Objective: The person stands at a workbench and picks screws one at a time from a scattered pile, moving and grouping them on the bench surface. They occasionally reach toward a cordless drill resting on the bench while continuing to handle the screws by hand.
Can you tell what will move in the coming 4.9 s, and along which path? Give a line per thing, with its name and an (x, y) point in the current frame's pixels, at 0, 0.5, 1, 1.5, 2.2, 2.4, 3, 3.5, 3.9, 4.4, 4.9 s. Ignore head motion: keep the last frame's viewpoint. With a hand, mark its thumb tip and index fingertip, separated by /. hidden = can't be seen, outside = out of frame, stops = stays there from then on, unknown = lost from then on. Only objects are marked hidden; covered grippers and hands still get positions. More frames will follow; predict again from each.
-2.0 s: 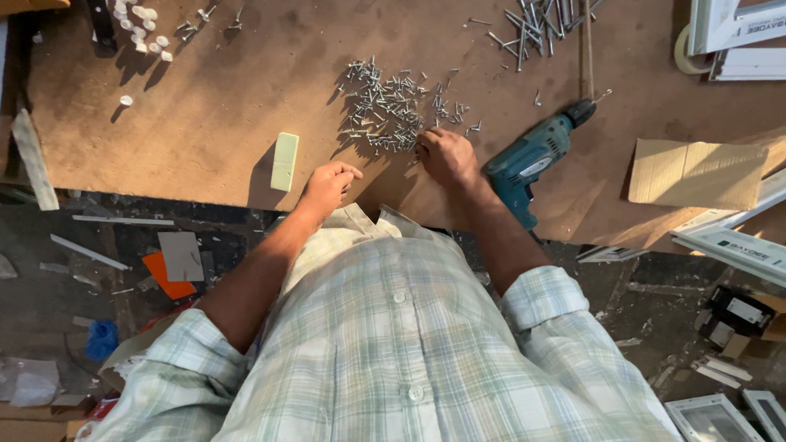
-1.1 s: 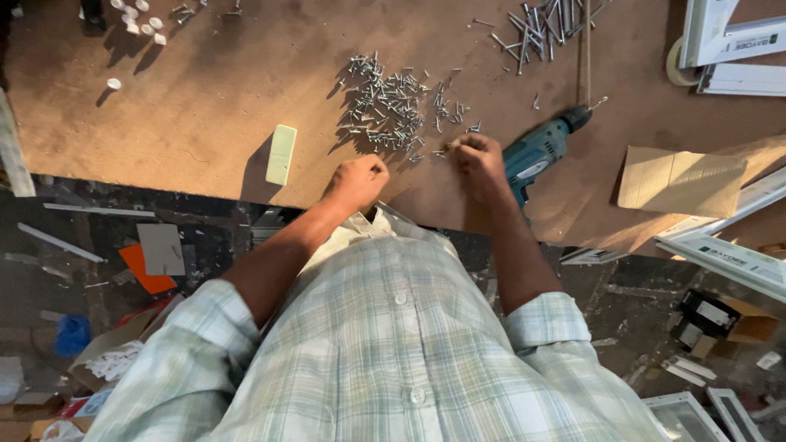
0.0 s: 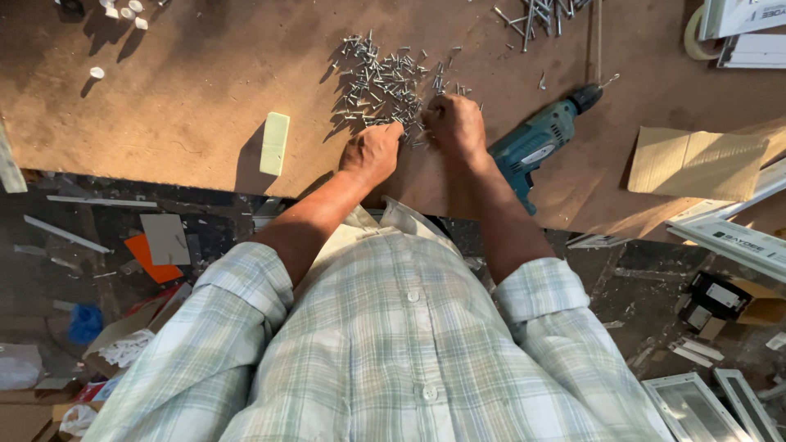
handful of small silver screws: hidden (495, 140) hidden hidden hidden hidden hidden (422, 131) (458, 164) (463, 179) (443, 161)
left hand: (394, 138)/(395, 136) (404, 141)/(410, 141) (400, 144)/(406, 143) (394, 165)/(384, 157) (396, 141)/(400, 139) (399, 146)/(397, 139) (352, 148)/(351, 160) (350, 142)/(346, 145) (366, 117)/(364, 113) (353, 141)/(346, 126) (337, 130)/(340, 126)
right hand: (427, 113)/(430, 114) (519, 121)/(498, 137) (447, 159)/(446, 157) (431, 148)/(430, 145) (423, 155)/(425, 141) (423, 158)/(424, 146) (418, 137)/(421, 144) (421, 140)/(418, 136) (461, 139)/(454, 164) (467, 154)/(461, 176) (438, 135)/(437, 150)

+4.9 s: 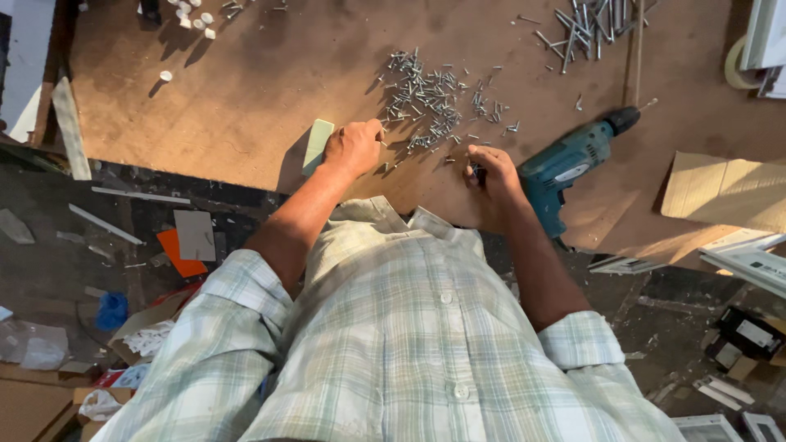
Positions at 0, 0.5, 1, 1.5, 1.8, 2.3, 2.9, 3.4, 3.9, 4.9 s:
handful of small silver screws: (476, 173) (472, 157) (467, 137) (496, 169) (503, 168) hidden hidden (512, 172) (507, 164) (375, 114)
left hand: (376, 138)/(379, 134) (384, 117)/(384, 118) (370, 116)/(370, 116) (376, 124)/(372, 119) (355, 104)/(359, 113) (391, 111)/(383, 108) (386, 104)/(384, 98) (379, 99)/(377, 99) (380, 100)/(379, 94) (343, 94)/(363, 92)
right hand: (473, 148)/(471, 162) (418, 121)/(418, 116) (480, 124)/(465, 130) (513, 149)/(497, 165) (514, 144)/(501, 168) (453, 141)/(450, 153) (414, 115)/(419, 115) (526, 155)/(506, 168) (530, 135)/(511, 157) (383, 84)/(370, 92)

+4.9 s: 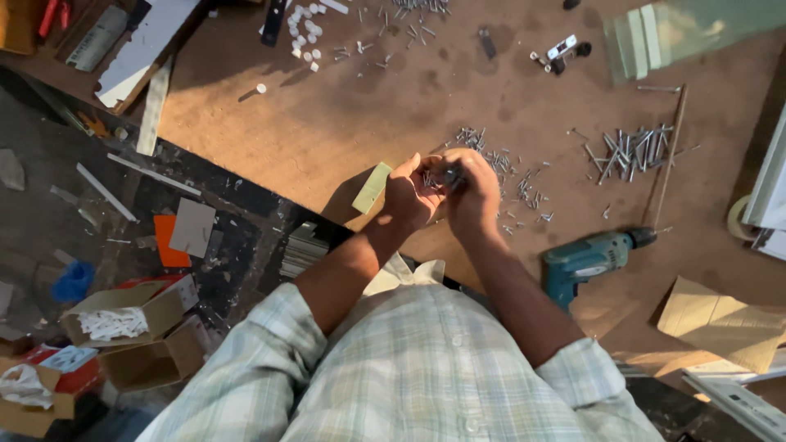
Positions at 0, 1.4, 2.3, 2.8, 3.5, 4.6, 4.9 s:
handful of small silver screws: (436, 179) (321, 116) (325, 128) stops
pile of small silver screws: (489, 157) (489, 157) (487, 171) (485, 176) stops
left hand: (416, 156)/(435, 160) (366, 145)/(358, 119) (418, 261)/(430, 258) (413, 226)/(415, 222) (439, 218)/(439, 218) (465, 183)/(464, 183) (439, 195)/(437, 191)
right hand: (463, 161)/(449, 164) (510, 269)/(509, 262) (453, 215)/(452, 206) (496, 221)/(499, 214) (495, 276)/(498, 272) (489, 259)/(490, 256) (481, 245)/(485, 224)

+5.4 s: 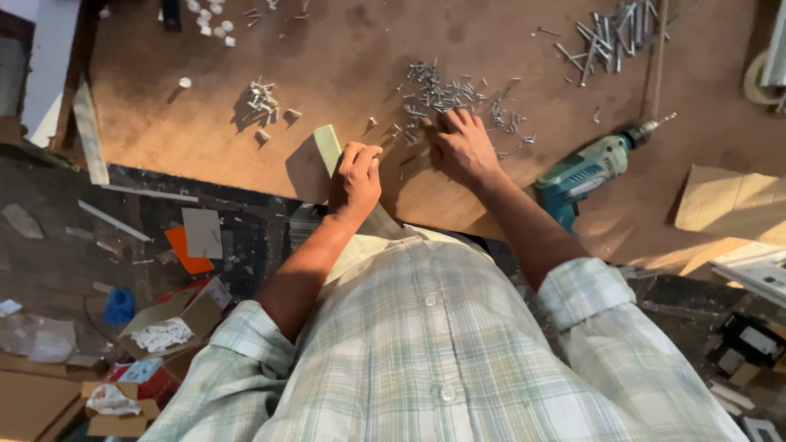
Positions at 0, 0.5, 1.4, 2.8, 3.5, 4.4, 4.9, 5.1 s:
left hand: (375, 161)/(379, 151) (375, 162)/(384, 161) (389, 118)/(384, 122) (376, 96)/(379, 86) (392, 108)/(402, 102) (421, 142)/(431, 137) (406, 139)/(408, 153) (413, 135)/(403, 154)
right hand: (437, 147)/(425, 125) (434, 118)/(441, 112) (437, 134)/(439, 131) (446, 102)/(448, 100) (472, 136)/(470, 136) (503, 164)/(509, 159) (479, 168)/(482, 159) (479, 169)/(481, 158)

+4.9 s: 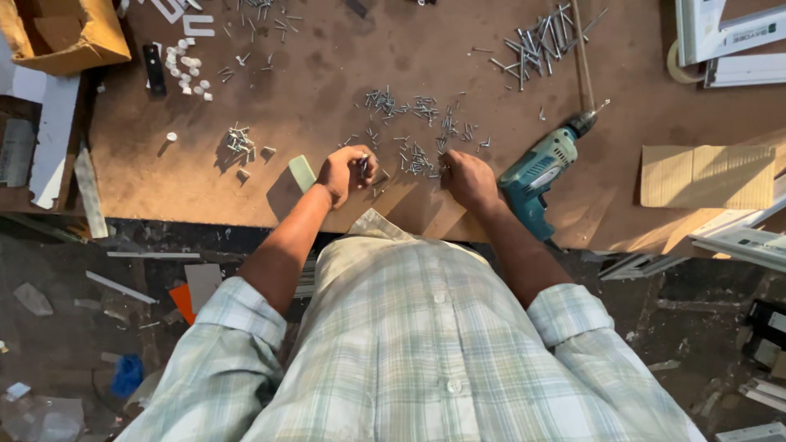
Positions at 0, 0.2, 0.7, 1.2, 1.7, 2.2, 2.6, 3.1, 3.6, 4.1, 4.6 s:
left hand: (368, 150)/(372, 161) (376, 147)/(370, 166) (387, 172)/(391, 165) (381, 155)/(381, 159) (355, 180)/(363, 179) (356, 163)/(349, 181) (349, 163)/(344, 185) (353, 174)/(364, 172) (351, 178)/(359, 184) (345, 178)/(352, 184) (343, 179)/(350, 187)
right hand: (443, 169)/(444, 161) (443, 170)/(442, 160) (469, 147)/(473, 154) (452, 166)/(451, 153) (458, 151)/(460, 148) (449, 160)/(450, 156) (508, 140)/(503, 137) (469, 158)/(470, 148) (473, 163)/(479, 160) (513, 127)/(514, 121) (478, 131)/(472, 122)

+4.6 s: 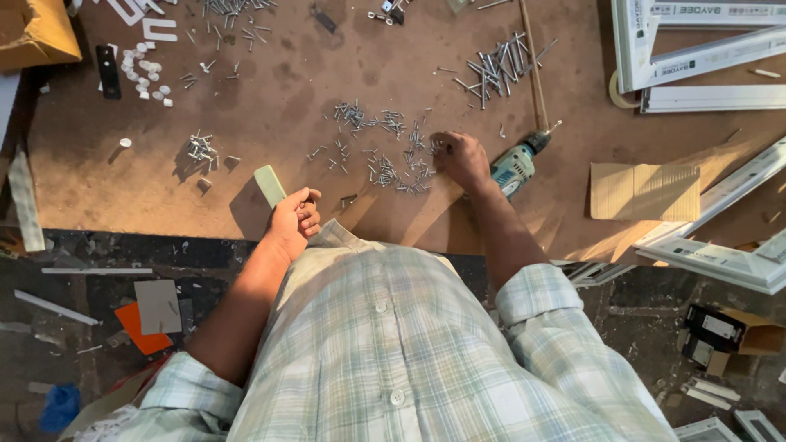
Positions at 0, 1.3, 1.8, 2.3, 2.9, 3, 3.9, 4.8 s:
left hand: (306, 190)/(314, 197) (305, 169)/(310, 177) (306, 169)/(312, 177) (312, 163)/(317, 171) stops
right hand: (439, 146)/(434, 137) (416, 122)/(414, 121) (425, 125)/(423, 125) (450, 133)/(447, 137) (444, 119)/(446, 117) (442, 123)/(445, 122) (418, 118)/(413, 120) (402, 98)/(401, 108)

